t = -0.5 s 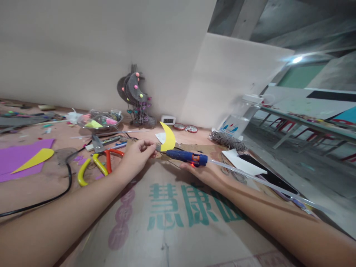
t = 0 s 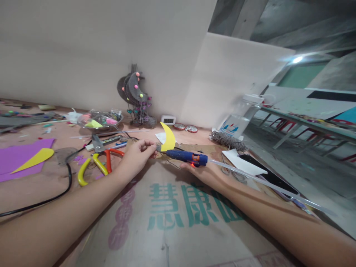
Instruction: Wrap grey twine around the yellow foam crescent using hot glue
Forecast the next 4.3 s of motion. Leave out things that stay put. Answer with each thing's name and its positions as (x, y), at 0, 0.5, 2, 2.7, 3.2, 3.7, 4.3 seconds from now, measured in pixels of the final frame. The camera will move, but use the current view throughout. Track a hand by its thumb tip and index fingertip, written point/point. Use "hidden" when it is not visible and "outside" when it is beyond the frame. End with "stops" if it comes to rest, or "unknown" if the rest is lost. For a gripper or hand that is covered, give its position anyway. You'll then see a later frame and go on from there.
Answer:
yellow foam crescent: (170, 139) (170, 139) (171, 140) (174, 141) (179, 147) (176, 145) (170, 149)
blue hot glue gun: (188, 157) (188, 157) (189, 155) (205, 141) (194, 119) (179, 128) (179, 129)
grey twine strand: (174, 165) (174, 165) (174, 165) hidden hidden hidden (163, 162)
left hand: (159, 145)/(156, 146) (159, 145)/(156, 147) (161, 147)/(159, 149) (162, 148)/(158, 149) (164, 152)/(163, 154) (162, 148)/(161, 150) (161, 150)/(159, 150)
right hand: (179, 164)/(182, 162) (179, 163)/(183, 162) (182, 161)/(185, 162) (198, 143)/(193, 156) (190, 124)/(191, 126) (183, 132)/(184, 133) (166, 170)/(165, 173)

